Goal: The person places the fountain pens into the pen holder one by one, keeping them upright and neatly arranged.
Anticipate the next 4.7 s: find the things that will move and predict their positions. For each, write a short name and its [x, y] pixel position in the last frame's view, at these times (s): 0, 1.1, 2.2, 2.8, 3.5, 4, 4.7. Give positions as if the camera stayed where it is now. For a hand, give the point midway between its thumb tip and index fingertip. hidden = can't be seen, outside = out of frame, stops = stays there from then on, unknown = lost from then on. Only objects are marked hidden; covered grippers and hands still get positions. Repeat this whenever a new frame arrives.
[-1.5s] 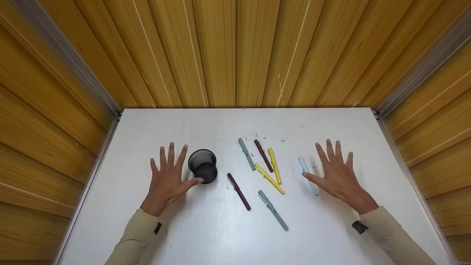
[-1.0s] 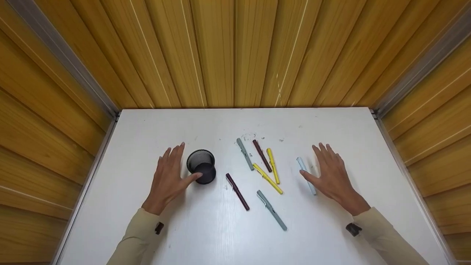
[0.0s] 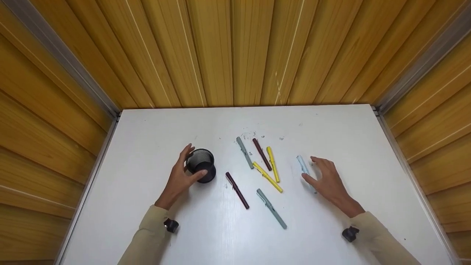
light blue fountain pen: [307, 174] [307, 174] [308, 170] [297, 162] [286, 156] [275, 151] [260, 147]
right hand: [311, 169] [307, 171] [305, 169] [298, 162] [289, 154] [278, 149] [262, 146]

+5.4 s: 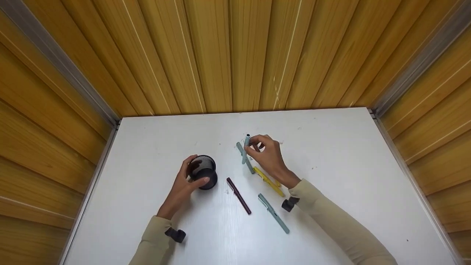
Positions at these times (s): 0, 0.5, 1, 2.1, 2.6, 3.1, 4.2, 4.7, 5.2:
light blue fountain pen: [246, 149] [235, 149] [219, 153] [211, 169] [211, 169] [206, 169] stops
right hand: [249, 148] [239, 148] [224, 152] [216, 168] [220, 170] [232, 170] [265, 184] [271, 192] [271, 199]

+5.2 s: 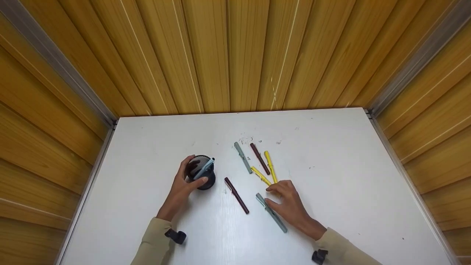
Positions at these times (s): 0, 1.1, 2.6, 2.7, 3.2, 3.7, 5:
gray-green fountain pen: [272, 213] [271, 209] [264, 189] [263, 188] [255, 178] [250, 165] [216, 157]
right hand: [269, 198] [266, 207] [265, 187] [264, 186] [260, 177] [255, 166] [222, 156]

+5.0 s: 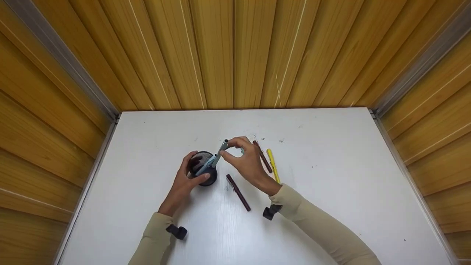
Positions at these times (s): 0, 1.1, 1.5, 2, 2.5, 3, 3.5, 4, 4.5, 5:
gray-green fountain pen: [219, 153] [205, 163] [203, 163] [201, 166] stops
right hand: [225, 152] [212, 160] [210, 163] [211, 161] [226, 158] [244, 159] [256, 163] [266, 163] [273, 163] [277, 163]

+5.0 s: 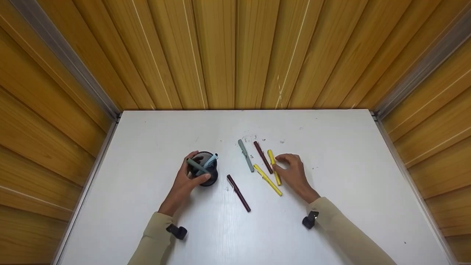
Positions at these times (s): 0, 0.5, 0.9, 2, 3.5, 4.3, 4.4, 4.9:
yellow fountain pen: [274, 167] [275, 167] [277, 166] [281, 162] [267, 159] [253, 160] [250, 159] [243, 156]
right hand: [278, 164] [276, 163] [277, 163] [279, 161] [269, 160] [255, 160] [253, 160] [246, 157]

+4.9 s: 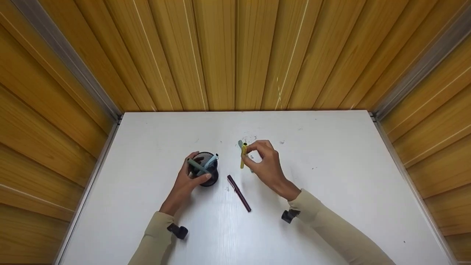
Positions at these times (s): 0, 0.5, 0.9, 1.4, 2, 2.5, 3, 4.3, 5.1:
yellow fountain pen: [244, 156] [230, 156] [219, 157] [216, 163] [205, 167] [202, 173] stops
right hand: [246, 157] [234, 157] [223, 159] [220, 164] [221, 162] [238, 161] [254, 159] [265, 158] [264, 157]

